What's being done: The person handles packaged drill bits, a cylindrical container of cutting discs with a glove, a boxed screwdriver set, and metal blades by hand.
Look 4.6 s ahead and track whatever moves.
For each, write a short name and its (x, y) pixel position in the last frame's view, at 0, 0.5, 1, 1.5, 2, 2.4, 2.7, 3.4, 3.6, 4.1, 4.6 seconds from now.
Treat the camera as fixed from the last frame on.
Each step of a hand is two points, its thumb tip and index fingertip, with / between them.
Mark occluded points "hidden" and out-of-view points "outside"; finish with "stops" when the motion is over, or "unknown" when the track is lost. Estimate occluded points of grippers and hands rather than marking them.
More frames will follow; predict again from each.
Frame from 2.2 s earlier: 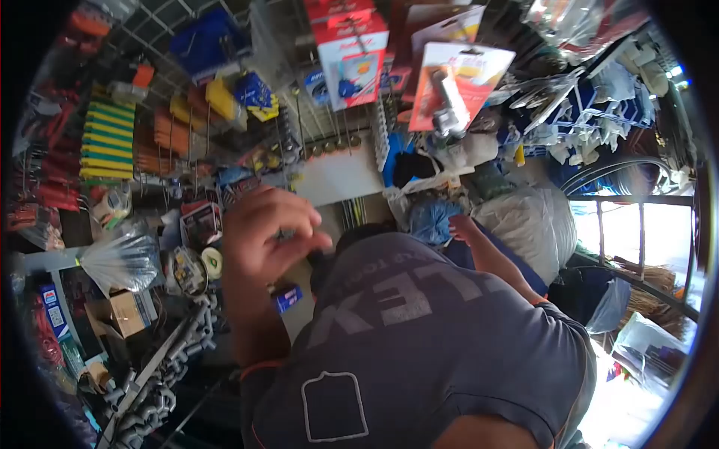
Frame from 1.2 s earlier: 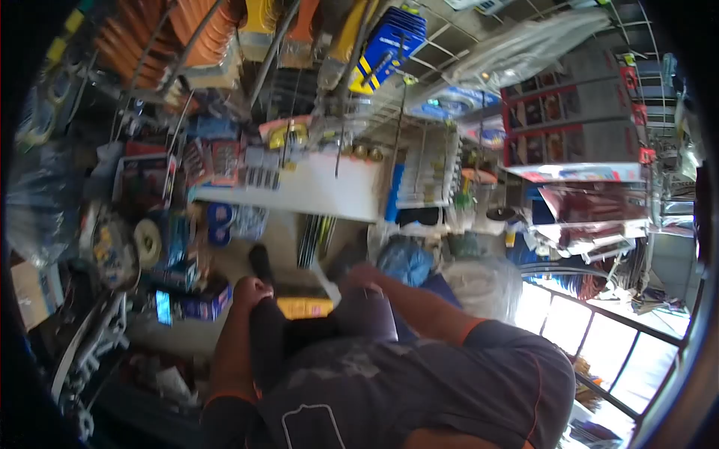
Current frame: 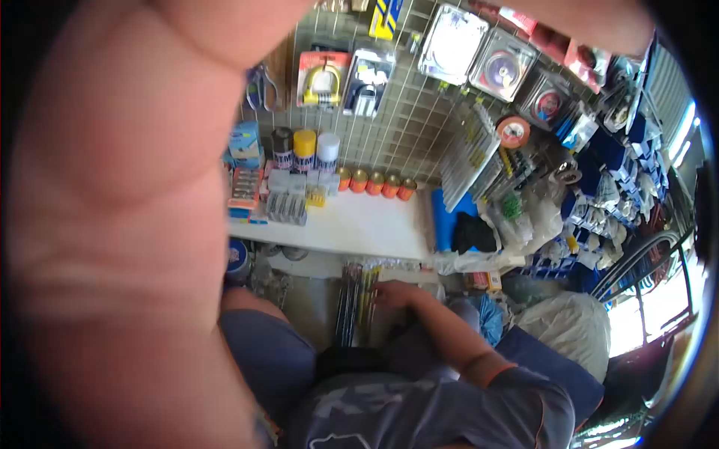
long chisel in green sleeve with red top: hidden hidden hidden (362, 303) (354, 308) (348, 311) (345, 313) (391, 270) (444, 228) (468, 165) (437, 145)
long chisel in green sleeve with red top: hidden hidden hidden (357, 301) (349, 307) (345, 311) (342, 313) (387, 272) (439, 229) (465, 165) (433, 147)
long chisel in green sleeve with red top: hidden hidden hidden (352, 300) hidden hidden hidden (355, 245) (387, 215) (403, 229) (333, 183)
left hand: (371, 342)/(167, 120) outside (408, 446)/outside (338, 300)/(342, 290) (370, 270)/(365, 269) (373, 262)/(368, 265) (368, 273)/(367, 291) (601, 401)/outside (481, 377)/(482, 421) (388, 275)/(389, 264) (368, 241)/(363, 246)
right hand: (375, 302)/(370, 290) (373, 306)/(374, 291) (367, 324)/(367, 308) (348, 295)/(352, 297) (339, 311)/(348, 316) (328, 318)/(337, 319) (328, 332)/(328, 326) (347, 280)/(350, 274) (363, 256)/(365, 251) (388, 229)/(388, 235) (369, 270)/(367, 240)

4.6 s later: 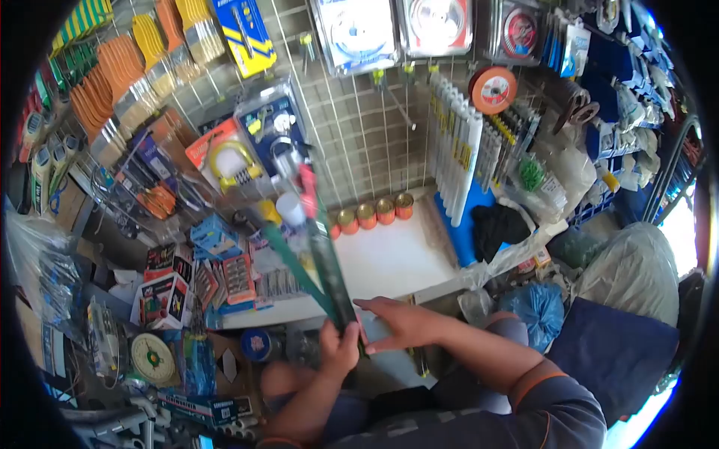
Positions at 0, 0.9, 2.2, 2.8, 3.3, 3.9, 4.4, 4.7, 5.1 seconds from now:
long chisel in green sleeve with red top: (329, 264) hidden (251, 314) (315, 240) (332, 211) (334, 217) (314, 208) (318, 174) (326, 160)
long chisel in green sleeve with red top: (326, 266) hidden (224, 335) (211, 323) (223, 325) (222, 328) (232, 321) (251, 313) (274, 309)
long chisel in green sleeve with red top: (297, 267) hidden (238, 298) (221, 309) (225, 306) (226, 310) (236, 306) (253, 301) (264, 299)
left hand: (357, 323)/(358, 324) (315, 328)/(314, 328) (302, 316)/(308, 300) (283, 320)/(290, 307) (288, 320)/(295, 307) (292, 324)/(301, 311) (301, 320)/(308, 308) (312, 322)/(320, 310) (320, 325)/(328, 315)
right hand: (371, 351)/(362, 312) (395, 430)/(369, 410) (356, 347)/(347, 334) (364, 326)/(356, 312) (369, 313)/(366, 303) (367, 313)/(363, 303) (352, 297)/(343, 273) (351, 254)/(342, 237) (346, 249)/(347, 239)

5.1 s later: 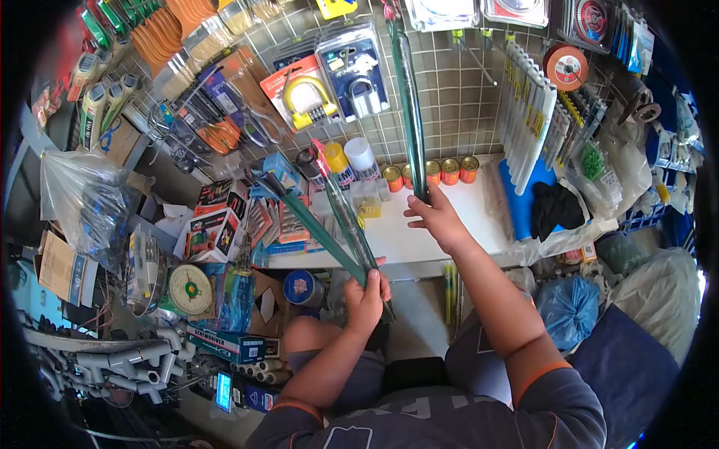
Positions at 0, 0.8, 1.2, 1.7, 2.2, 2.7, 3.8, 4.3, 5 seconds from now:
long chisel in green sleeve with red top: (409, 101) (404, 78) stops
long chisel in green sleeve with red top: (351, 226) (345, 231) (338, 238) (380, 191) (427, 155) (427, 127) (420, 102) (412, 80) (412, 80)
long chisel in green sleeve with red top: (321, 237) (316, 222) (321, 226) (301, 218) (307, 217) (330, 220) (330, 220) (331, 230) (379, 186)
left hand: (374, 269)/(383, 261) (370, 264)/(384, 254) (373, 265)/(384, 252) (335, 252)/(355, 242) (341, 255)/(363, 249) (358, 251)/(378, 247) (353, 256)/(369, 255) (346, 262)/(365, 257) (411, 270)/(412, 247)
right hand: (412, 197)/(413, 188) (393, 330)/(395, 301) (395, 319)/(393, 297) (420, 275)/(411, 278) (440, 254)/(428, 263) (448, 219)/(445, 188) (435, 197)/(434, 189) (420, 237)/(414, 234) (421, 281)/(415, 281)

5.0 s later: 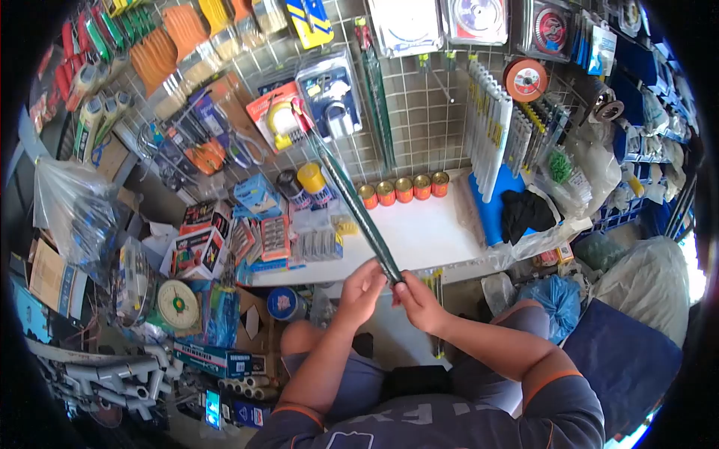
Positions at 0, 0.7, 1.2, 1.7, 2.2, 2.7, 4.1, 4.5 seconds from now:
long chisel in green sleeve with red top: (353, 200) (405, 149) (401, 154) (401, 143) (394, 123) (387, 122) (385, 106) (385, 106)
left hand: (386, 275)/(386, 254) (390, 286)/(392, 273) (392, 293)/(395, 279) (398, 293)/(401, 278) (397, 294)/(400, 280) (378, 289)/(385, 280) (378, 292)/(388, 285) (357, 278)/(368, 275)
right hand: (397, 285)/(391, 287) (425, 254)/(419, 265) (426, 256)/(418, 266) (423, 242)/(412, 241) (419, 216)/(414, 205) (414, 213)/(409, 206) (457, 442)/(456, 446) (429, 298)/(437, 299)

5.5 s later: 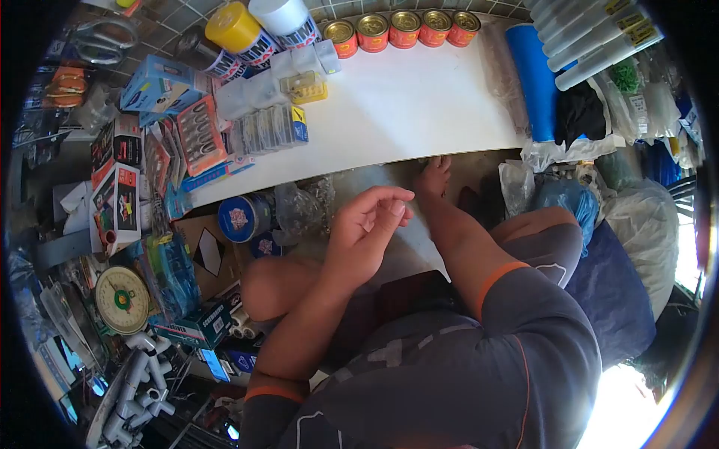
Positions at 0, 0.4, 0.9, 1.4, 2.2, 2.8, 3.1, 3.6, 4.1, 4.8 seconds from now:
yellow drill bit tube with green label: (436, 187) (439, 182) (468, 217) (547, 365) hidden hidden hidden hidden hidden hidden
yellow drill bit tube with green label: (432, 188) (435, 184) (465, 215) (540, 358) (376, 173) (408, 144) (394, 148) (489, 156) (639, 60) outside
drill bit in clear tube with yellow cap: (434, 210) (431, 208) (452, 242) (517, 415) (401, 317) (472, 210) (455, 203) (450, 203) (422, 213) (443, 214)
drill bit in clear tube with yellow cap: (430, 210) (428, 208) (448, 240) (512, 418) (360, 317) (445, 219) (429, 212) (426, 215) (397, 215) (421, 220)
left hand: (399, 204)/(411, 195) (409, 205)/(419, 195) (453, 230)/(446, 206) (509, 290)/(500, 280) (409, 200)/(394, 200) (419, 195)/(406, 193) (416, 195)/(403, 197) (434, 202)/(408, 178) (397, 182)/(396, 195) (414, 185)/(410, 199)
right hand: (421, 174)/(437, 157) (430, 171)/(458, 151) (469, 184)/(477, 170) (534, 269)/(562, 202) (620, 122)/(578, 76) (598, 69)/(576, 26) (572, 99)/(607, 62) (438, 197)/(435, 180) (589, 122)/(611, 66) (560, 42)/(579, 2)

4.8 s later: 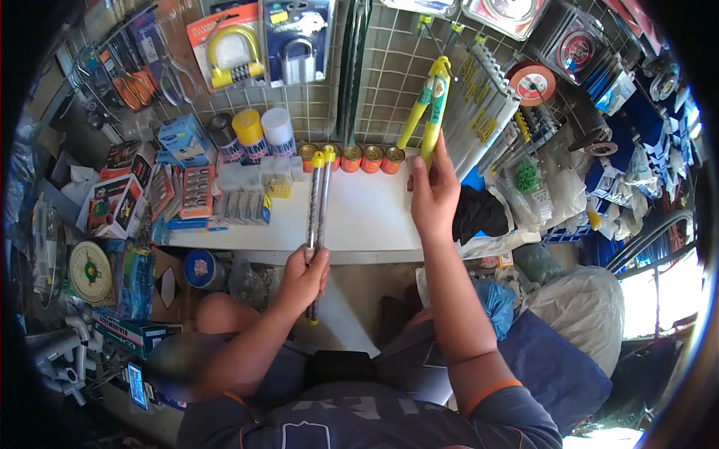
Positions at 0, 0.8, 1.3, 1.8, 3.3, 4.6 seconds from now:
yellow drill bit tube with green label: (433, 126) (414, 73) stops
drill bit in clear tube with yellow cap: (321, 230) (306, 223) (293, 200) (436, 175) (452, 169) (452, 168)
drill bit in clear tube with yellow cap: (312, 232) (293, 227) (237, 251) (271, 250) stops
left hand: (327, 249)/(325, 260) (319, 251)/(326, 249) (281, 245)/(292, 233) (302, 252)/(315, 262) (297, 255)/(309, 262) (298, 256)/(309, 262)
right hand: (417, 159)/(437, 130) (313, 308)/(317, 301) (324, 275)/(324, 262) (404, 239)/(386, 256) (419, 224)/(402, 235) (421, 224)/(402, 236)

